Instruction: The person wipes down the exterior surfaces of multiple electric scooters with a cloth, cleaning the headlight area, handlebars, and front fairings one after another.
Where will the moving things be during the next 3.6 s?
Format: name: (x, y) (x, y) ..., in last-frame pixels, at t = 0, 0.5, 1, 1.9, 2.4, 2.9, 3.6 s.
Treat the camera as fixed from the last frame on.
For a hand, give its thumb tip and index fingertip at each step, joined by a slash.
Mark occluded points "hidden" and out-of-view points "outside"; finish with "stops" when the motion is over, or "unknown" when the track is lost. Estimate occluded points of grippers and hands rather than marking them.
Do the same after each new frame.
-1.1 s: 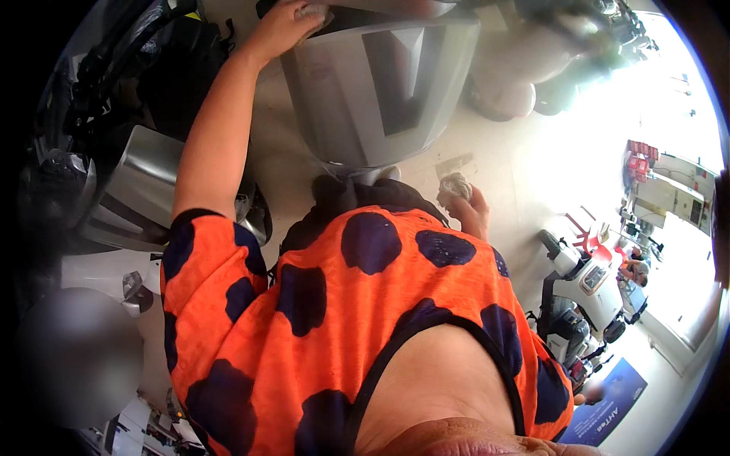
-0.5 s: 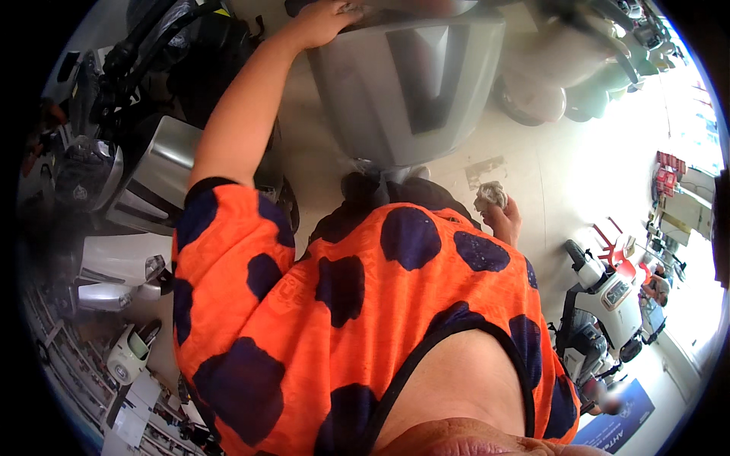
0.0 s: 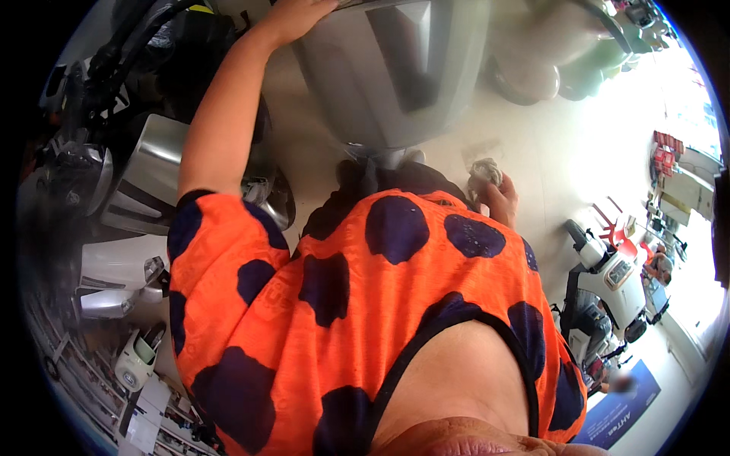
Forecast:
gray wiping cloth: (331, 2) (333, 14) (478, 37) (437, 125) (346, 175) (321, 236) (301, 248)
small crumpled beige rag: (485, 174) (484, 179) (485, 169) (515, 159) (452, 138) (301, 210) (315, 239)
left hand: (338, 1)/outside (342, 45)/(343, 28) (461, 24)/(471, 13) (413, 129)/(420, 123) (344, 180)/(339, 160) (311, 227)/(318, 207) (286, 246)/(292, 227)
right hand: (490, 185)/(490, 171) (487, 186)/(488, 174) (490, 180)/(492, 166) (519, 170)/(518, 159) (460, 145)/(452, 131) (316, 216)/(309, 206) (310, 244)/(301, 214)

